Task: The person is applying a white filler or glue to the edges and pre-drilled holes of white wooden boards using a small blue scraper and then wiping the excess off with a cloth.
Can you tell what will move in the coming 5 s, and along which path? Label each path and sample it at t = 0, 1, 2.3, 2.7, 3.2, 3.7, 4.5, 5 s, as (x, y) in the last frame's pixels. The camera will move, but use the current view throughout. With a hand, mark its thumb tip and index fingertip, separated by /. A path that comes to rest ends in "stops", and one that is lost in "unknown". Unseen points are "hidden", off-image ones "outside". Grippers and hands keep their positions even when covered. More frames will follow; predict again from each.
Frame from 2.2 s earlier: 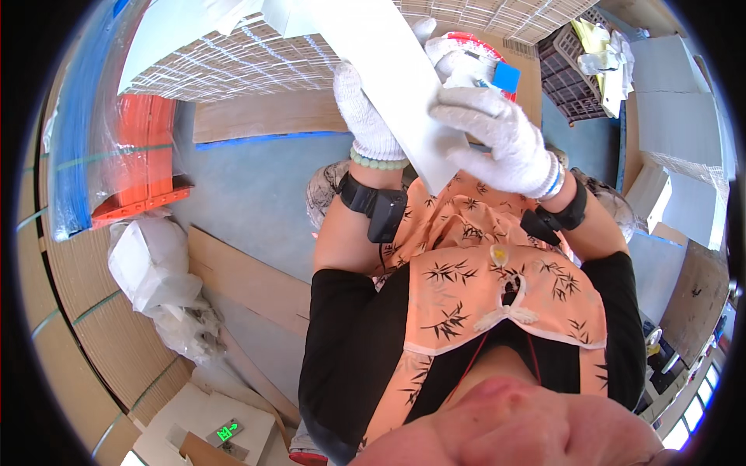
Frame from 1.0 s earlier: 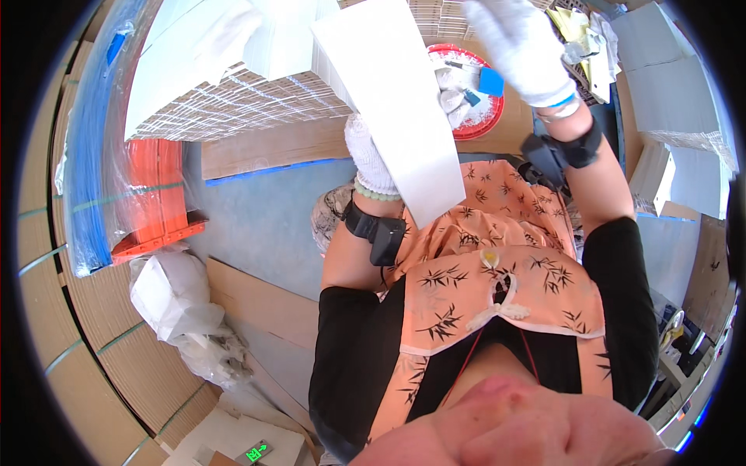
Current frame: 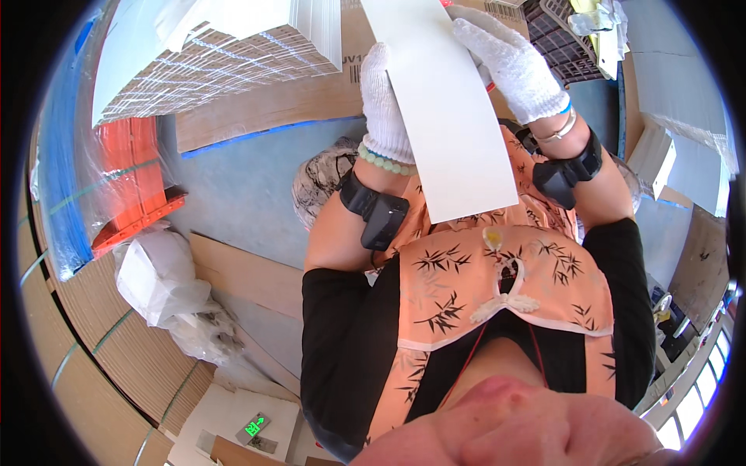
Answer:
white board with two holes: (445, 105) (465, 74) (692, 173) stops
left hand: (391, 56)/(430, 43) (449, 43)/(446, 37) (432, 95)/(428, 104) (410, 95)/(411, 105) (407, 102)/(408, 112) (408, 101)/(407, 110) (362, 30)/(392, 26) (212, 80)/(229, 52)
right hand: (462, 22)/(445, 13) (496, 114)/(502, 57) (649, 173)/(664, 184) (647, 179)/(656, 186) (647, 184)/(661, 189) (653, 198)/(661, 214) (526, 33)/outside (307, 2)/outside

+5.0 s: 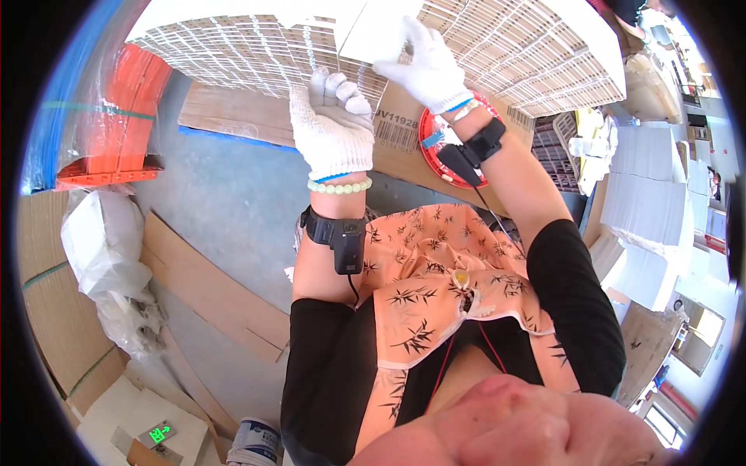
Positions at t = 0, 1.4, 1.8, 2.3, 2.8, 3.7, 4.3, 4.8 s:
white board with two holes: (379, 26) (303, 82) (323, 76) (415, 94) (412, 80) (352, 95) (376, 103) (404, 106)
left hand: (295, 87)/(319, 74) (224, 122)/(317, 37) (248, 100)/(321, 37) (350, 74)/(403, 59) (365, 96)/(429, 82) (281, 82)/(371, 37) (314, 71)/(394, 42) (319, 77)/(412, 36)
right hand: (379, 67)/(407, 18) (421, 8)/(408, 19) outside (380, 87)/(358, 50) outside (435, 231)/(417, 215) (482, 162)/(493, 154) (478, 163)/(485, 154)

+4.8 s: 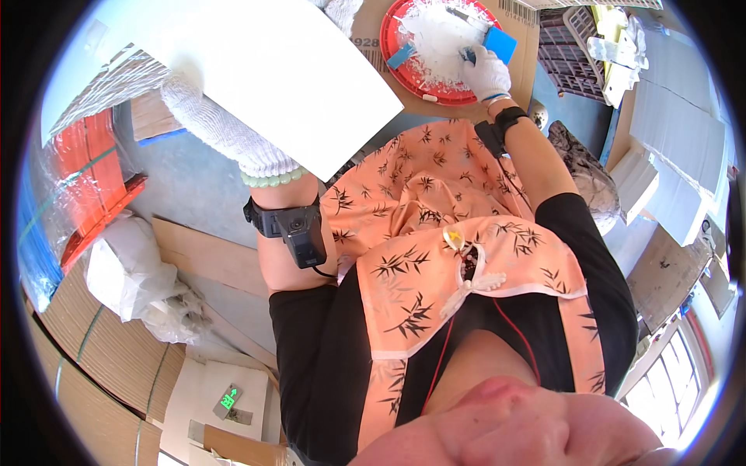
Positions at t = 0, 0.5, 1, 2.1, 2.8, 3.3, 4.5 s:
white board with two holes: (274, 64) (283, 79) (292, 90) (297, 100) (309, 82) (390, 61) (433, 46)
small blue scraper: (467, 55) (470, 58) (466, 53) (457, 54) (449, 29) hidden hidden
left hand: (146, 113)/outside (147, 107)/outside (144, 109)/outside (153, 105)/outside (189, 76)/outside (328, 64)/(455, 34) (376, 104)/(471, 78)
right hand: (469, 61)/(475, 49) (483, 54)/(477, 50) (472, 54)/(474, 44) (468, 57)/(469, 46) (496, 21)/(478, 23) outside unknown

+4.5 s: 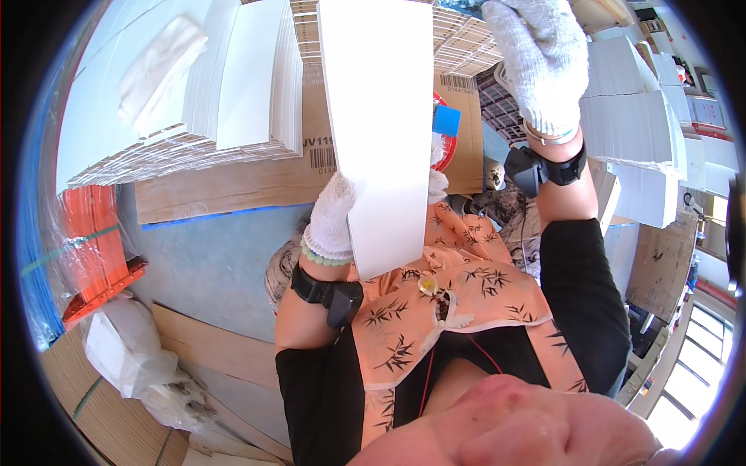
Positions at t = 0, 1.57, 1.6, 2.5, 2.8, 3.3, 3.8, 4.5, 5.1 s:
white board with two holes: (380, 128) (384, 131) (384, 131) (381, 132) (357, 134) (381, 135) (418, 155) (422, 156) (424, 158)
small blue scraper: (466, 6) (463, 12) (466, 12) (472, 12) (477, 21) outside (392, 18) (395, 27) (398, 34)
left hand: (349, 169)/(414, 145) (348, 172)/(423, 146) (349, 173)/(423, 146) (352, 150)/(410, 126) (341, 125)/(352, 110) (382, 143)/(376, 120) (410, 163)/(411, 150) (414, 166)/(413, 152) (417, 170)/(417, 157)
right hand: (502, 12)/outside (496, 13)/outside (496, 13)/outside (502, 28)/(492, 4) (504, 36)/(499, 14) (469, 5)/outside (436, 14)/outside (438, 20)/(406, 5) (440, 43)/(416, 24)

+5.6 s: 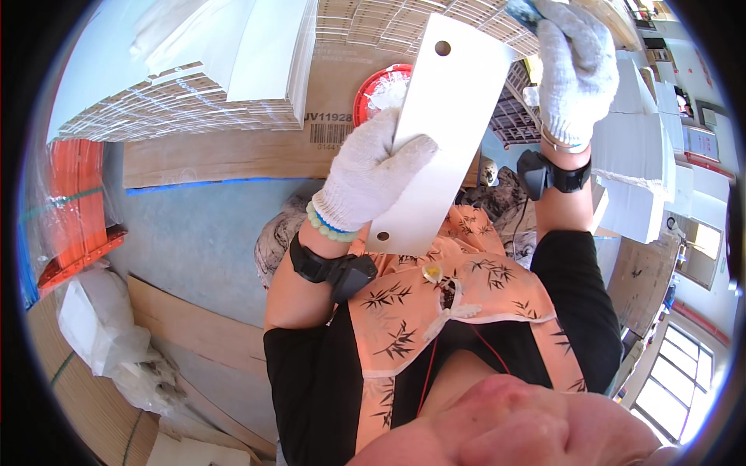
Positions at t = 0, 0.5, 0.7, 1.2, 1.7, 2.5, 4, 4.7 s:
white board with two holes: (443, 134) (440, 133) (441, 133) (440, 132) (394, 105) (339, 103) (305, 72) (283, 82)
small blue scraper: (523, 13) (533, 39) (531, 40) (529, 43) (504, 48) (478, 106) (427, 171) (437, 136)
left hand: (429, 142)/(428, 132) (426, 137)/(427, 120) (425, 137)/(429, 124) (427, 136)/(430, 117) (376, 107)/(380, 86) (307, 93)/(317, 65) (323, 99)/(318, 77) (277, 77)/(294, 49)
right hand: (552, 33)/(546, 9) (560, 58)/(552, 40) (559, 57)/(550, 39) (556, 55)/(549, 40) (516, 66)/(517, 54) (495, 118)/(487, 108) (424, 174)/(423, 168) (451, 144)/(455, 126)

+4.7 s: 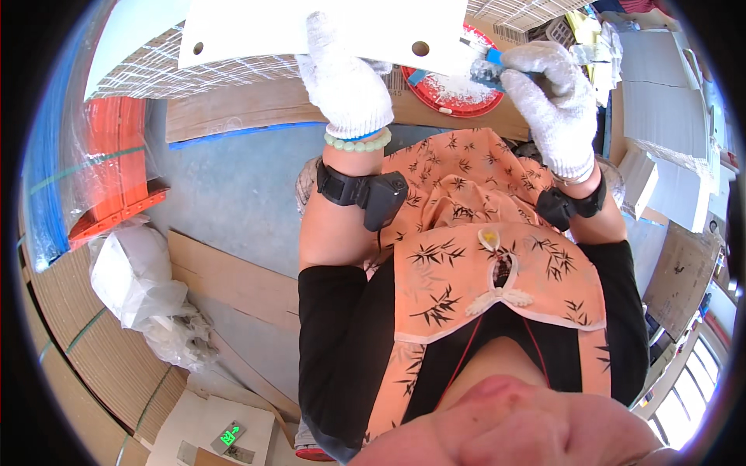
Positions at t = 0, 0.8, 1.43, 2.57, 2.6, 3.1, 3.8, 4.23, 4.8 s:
white board with two holes: (321, 21) (299, 36) (296, 39) (297, 31) (300, 26) (430, 5) (462, 11) (474, 96) (441, 74)
small blue scraper: (487, 73) (475, 51) (476, 52) (492, 47) (504, 40) outside outside outside (530, 64)
left hand: (314, 14)/outside (294, 18)/(302, 3) (296, 22)/(291, 9) (316, 12)/outside (327, 8)/outside (451, 51)/(466, 37) (481, 64)/(483, 37) (440, 22)/(457, 17) (440, 107)/(417, 68)
right hand: (502, 81)/(506, 64) (503, 61)/(501, 41) (503, 68)/(505, 47) (512, 61)/(517, 46) (523, 54)/(528, 41) (601, 18)/outside (613, 8)/outside outside (544, 62)/(529, 50)

